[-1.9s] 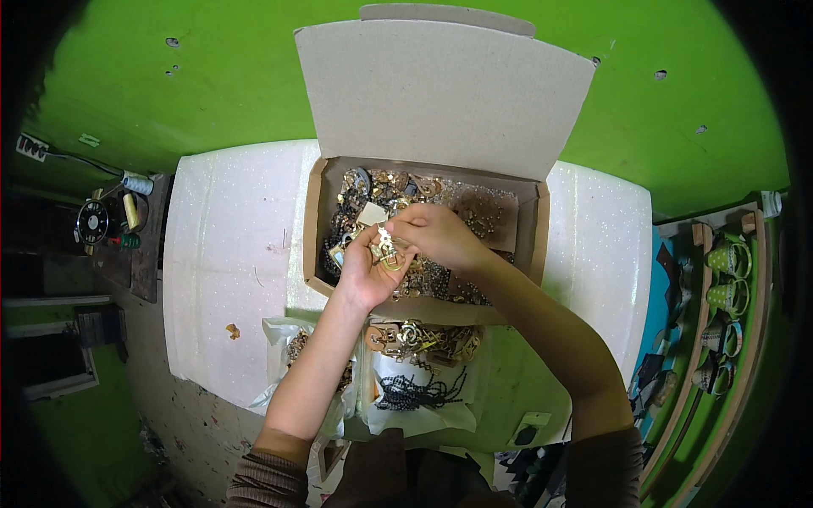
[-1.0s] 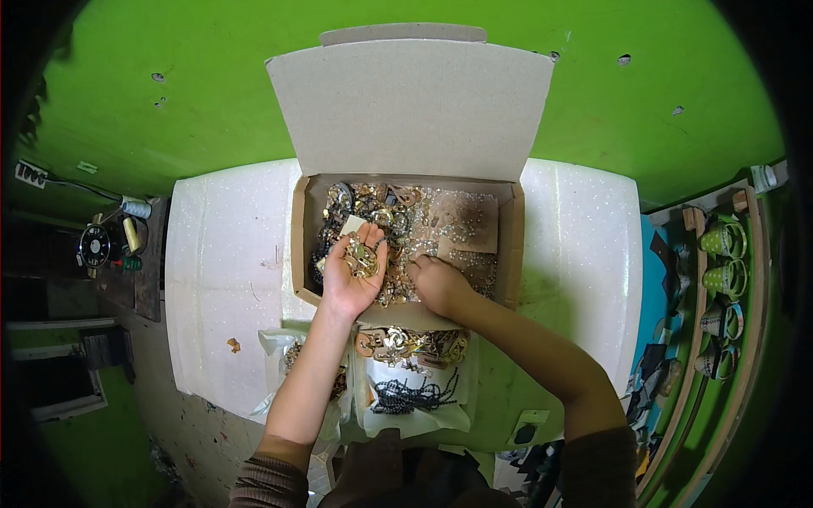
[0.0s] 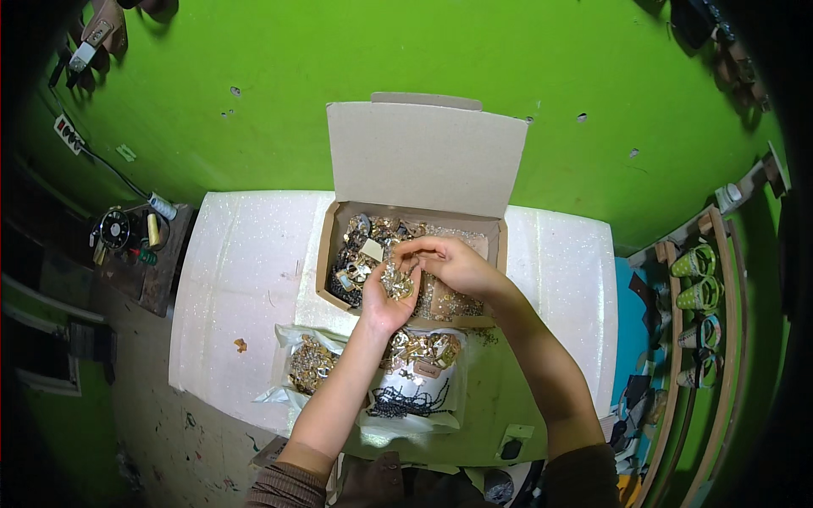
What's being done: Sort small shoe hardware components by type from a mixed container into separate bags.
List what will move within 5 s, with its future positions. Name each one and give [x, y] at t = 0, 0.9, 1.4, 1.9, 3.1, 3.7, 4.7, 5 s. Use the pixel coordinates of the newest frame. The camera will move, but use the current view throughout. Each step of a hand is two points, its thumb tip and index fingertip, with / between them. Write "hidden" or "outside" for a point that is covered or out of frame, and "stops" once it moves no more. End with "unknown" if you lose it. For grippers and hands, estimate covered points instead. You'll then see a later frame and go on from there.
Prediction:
handful of gold metal hardware: [396, 282] [288, 354] [306, 357] [300, 365] [312, 373] [315, 369] stops
black beaded strand: hidden [294, 350] [316, 360] [383, 396] hidden hidden hidden hidden
left hand: [385, 261]/[399, 257] [285, 334]/[293, 333] [303, 339]/[308, 340] [297, 346]/[300, 343] [304, 354]/[310, 352] [307, 350]/[323, 345] stops
right hand: [416, 267]/[397, 255] [303, 353]/[310, 346] [331, 358]/[338, 351] [402, 397]/[403, 393] [397, 404]/[397, 393] [330, 389]/[335, 384] [301, 387]/[305, 383] [319, 375]/[319, 373]

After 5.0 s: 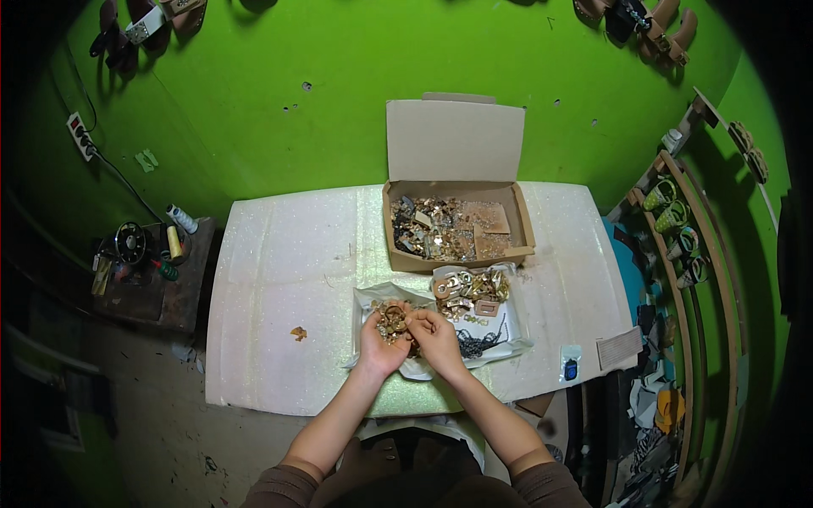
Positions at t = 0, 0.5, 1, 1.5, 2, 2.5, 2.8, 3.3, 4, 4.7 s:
handful of gold metal hardware: [389, 326] [431, 324] [463, 318] [463, 320] [453, 328] [408, 338] [390, 337] [380, 338] [423, 328] [452, 329]
gold ring buckle: [395, 315] [444, 310] hidden hidden hidden hidden hidden hidden hidden hidden
gold chain-link ornament: hidden hidden hidden hidden hidden hidden [390, 317] [391, 326] [465, 311] [498, 278]
left hand: [380, 313]/[395, 304] [418, 310]/[434, 303] [453, 304]/[465, 298] [452, 306]/[463, 298] [444, 313]/[458, 298] [403, 321]/[413, 318] [383, 318]/[394, 316] [376, 320]/[389, 311] [419, 307]/[430, 305] [446, 308]/[454, 301]
right hand: [408, 321]/[406, 321] [459, 306]/[452, 306] [498, 294]/[496, 290] [507, 299]/[504, 288] [476, 324]/[471, 314] [415, 320]/[409, 311] [400, 314]/[399, 310] [408, 328]/[406, 321] [484, 316]/[481, 309] [508, 269]/[504, 265]

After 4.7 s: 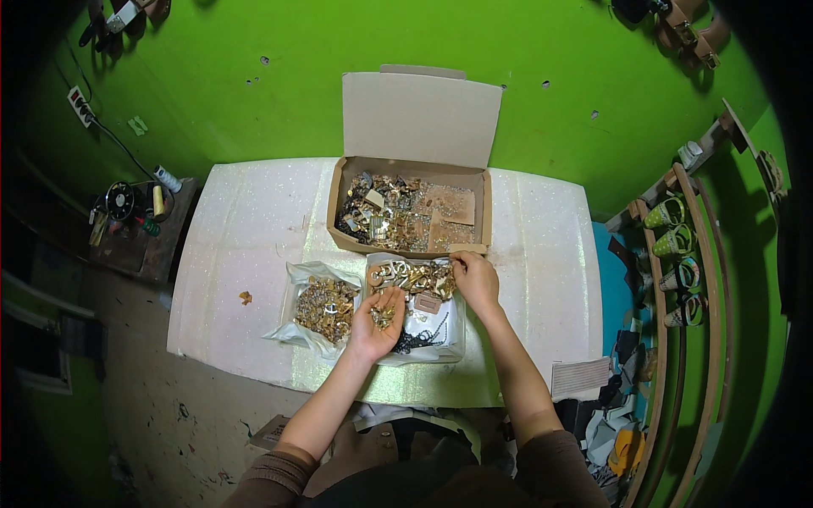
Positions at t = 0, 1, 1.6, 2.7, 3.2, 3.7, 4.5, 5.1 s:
handful of gold metal hardware: [381, 317] [330, 321] [312, 313] hidden [291, 298] [305, 309] [306, 306] [299, 301]
left hand: [379, 294]/[388, 289] [327, 306]/[347, 284] [308, 297]/[329, 280] unknown
right hand: [458, 263]/[455, 258] [340, 332]/[340, 318] [312, 324]/[317, 314] [306, 317]/[306, 307] [349, 305]/[348, 293] [307, 304]/[309, 290] [307, 312]/[312, 294] [328, 301]/[332, 288]

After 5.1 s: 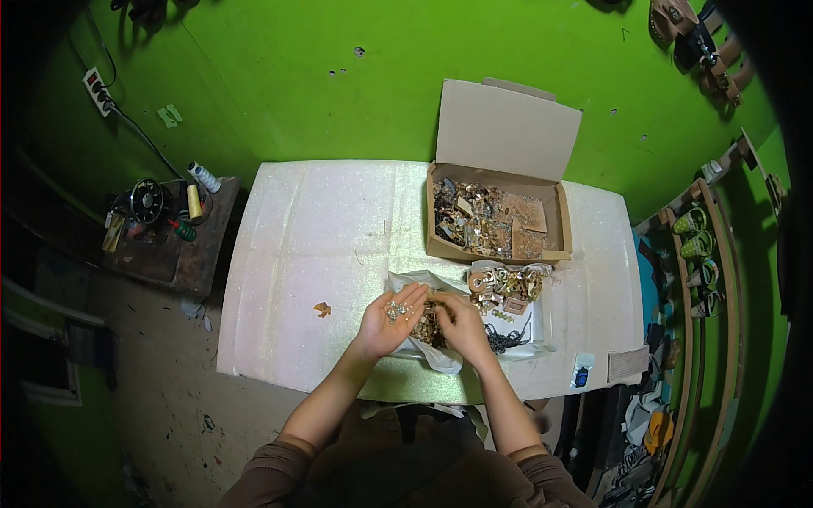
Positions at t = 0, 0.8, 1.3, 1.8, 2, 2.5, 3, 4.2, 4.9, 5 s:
left hand: [393, 292]/[418, 285] [402, 292]/[423, 291] [399, 287]/[419, 293] [415, 296]/[424, 291] [413, 316]/[415, 303] [394, 365]/[409, 357] [373, 369]/[386, 359] [389, 336]/[383, 337] [391, 335]/[385, 332] [394, 316]/[384, 306]
right hand: [437, 309]/[437, 296] [450, 313]/[444, 302] [454, 318]/[447, 308] [448, 315]/[445, 302] [444, 323]/[444, 308] [448, 373]/[445, 364] [454, 383]/[448, 370] [456, 345]/[458, 345] [457, 336]/[464, 332] [458, 321]/[468, 310]

